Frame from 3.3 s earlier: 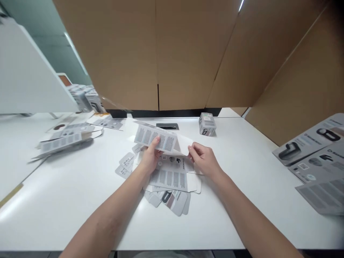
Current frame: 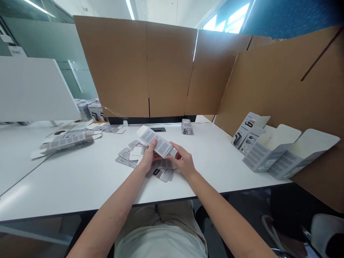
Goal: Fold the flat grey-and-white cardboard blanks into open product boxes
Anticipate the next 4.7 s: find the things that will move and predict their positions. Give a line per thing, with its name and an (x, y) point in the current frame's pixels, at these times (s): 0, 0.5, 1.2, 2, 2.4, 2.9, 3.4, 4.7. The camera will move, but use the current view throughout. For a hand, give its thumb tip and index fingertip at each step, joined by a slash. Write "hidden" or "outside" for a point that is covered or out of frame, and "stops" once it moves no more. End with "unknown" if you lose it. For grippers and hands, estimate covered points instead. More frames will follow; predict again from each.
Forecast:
grey-and-white cardboard product box: (158, 143) (159, 144) (158, 144) (159, 145) (157, 145) (158, 147) hidden (237, 147)
right hand: (166, 156)/(168, 143) (166, 157)/(169, 144) (166, 157)/(168, 145) (167, 156)/(169, 146) (169, 155)/(169, 146) (172, 152)/(170, 148) (169, 154)/(180, 139) (198, 141)/(202, 134)

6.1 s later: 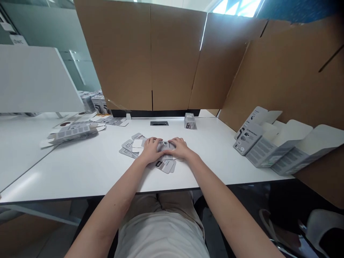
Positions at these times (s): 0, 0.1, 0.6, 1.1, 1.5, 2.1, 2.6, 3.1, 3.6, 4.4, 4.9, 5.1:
grey-and-white cardboard product box: (164, 148) (164, 148) (160, 153) (156, 152) (153, 154) (152, 151) (155, 147) (152, 144) (160, 148) (175, 131) (155, 155) (151, 154)
left hand: (165, 150)/(163, 141) (164, 150)/(161, 140) (156, 144)/(147, 135) (142, 139)/(138, 131) (142, 138)/(139, 130) (149, 132)/(143, 126) (137, 124)/(134, 122) (159, 135)/(162, 137) unknown
right hand: (163, 152)/(167, 142) (164, 154)/(167, 142) (166, 155)/(172, 140) (167, 155)/(172, 141) (167, 155)/(172, 141) (167, 154)/(172, 138) (178, 135)/(179, 138) (178, 134)/(179, 138) (180, 134)/(181, 135) (188, 128)/(187, 132) (174, 135)/(176, 137) (172, 136)/(175, 136)

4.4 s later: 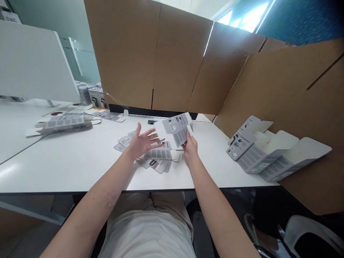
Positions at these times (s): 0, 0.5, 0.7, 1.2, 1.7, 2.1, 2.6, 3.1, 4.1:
grey-and-white cardboard product box: (177, 129) (164, 148) (162, 147) (155, 144) (152, 140) (156, 140) (156, 139) (157, 139) (156, 134)
left hand: (141, 120)/(159, 128) (155, 132)/(172, 141) (155, 131)/(174, 140) (144, 125)/(159, 135) (138, 127)/(159, 135) (147, 128)/(164, 138) (152, 132)/(166, 137) (157, 133)/(162, 135) (159, 131)/(154, 131)
right hand: (186, 130)/(184, 134) (172, 135)/(174, 137) (170, 136)/(172, 136) (154, 161)/(159, 137) (156, 153)/(151, 151) (163, 150)/(155, 143) (166, 149)/(157, 139) (166, 147)/(162, 138) (168, 139)/(169, 139)

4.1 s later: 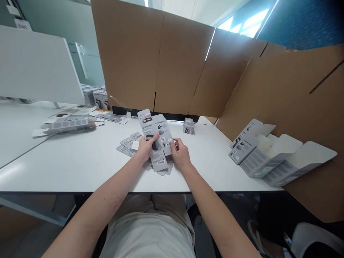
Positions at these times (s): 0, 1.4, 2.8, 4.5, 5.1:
grey-and-white cardboard product box: (158, 136) (159, 139) (163, 141) (168, 134) (167, 133)
left hand: (160, 134)/(156, 134) (158, 133)/(160, 135) (165, 136)/(166, 142) (177, 145)/(164, 143) unknown
right hand: (170, 142)/(170, 142) (160, 155)/(164, 138) (168, 149)/(164, 143) (174, 142)/(173, 151) (173, 143)/(173, 150)

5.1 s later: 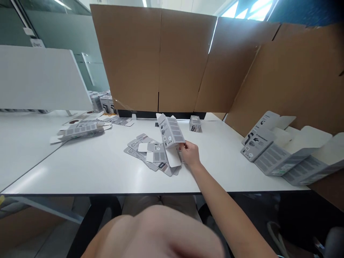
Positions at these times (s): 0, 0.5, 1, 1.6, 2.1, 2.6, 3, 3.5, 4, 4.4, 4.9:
grey-and-white cardboard product box: (171, 133) (167, 125) (167, 136) (152, 129) (149, 128) (153, 129) (157, 133) (163, 135) stops
right hand: (179, 142)/(179, 150) (180, 142)/(178, 148) (179, 141)/(175, 139) (176, 142)/(178, 150) (177, 139)/(178, 148) (175, 139)/(182, 152) (169, 147)/(172, 137) (170, 146)/(177, 135) (169, 147)/(177, 135) (169, 148)/(177, 137) (167, 150)/(175, 138)

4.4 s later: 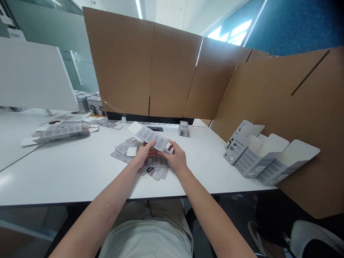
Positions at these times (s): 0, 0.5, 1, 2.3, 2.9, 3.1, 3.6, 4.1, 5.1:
grey-and-white cardboard product box: (152, 139) (151, 140) (153, 139) (154, 139) (165, 139) (169, 145) (171, 141) (197, 137) (207, 142)
left hand: (157, 142)/(155, 140) (157, 142)/(155, 141) (156, 140)/(157, 144) (157, 140)/(156, 142) (166, 154)/(162, 141) (169, 165)/(166, 148) (167, 161)/(161, 143) (167, 161)/(162, 145) (165, 161)/(164, 155)
right hand: (158, 152)/(166, 142) (156, 154)/(165, 143) (159, 152)/(164, 145) (164, 148)/(165, 149) (166, 147)/(170, 141) (164, 148)/(171, 141) (163, 148)/(176, 136) (188, 141)/(206, 141) (185, 144)/(192, 143)

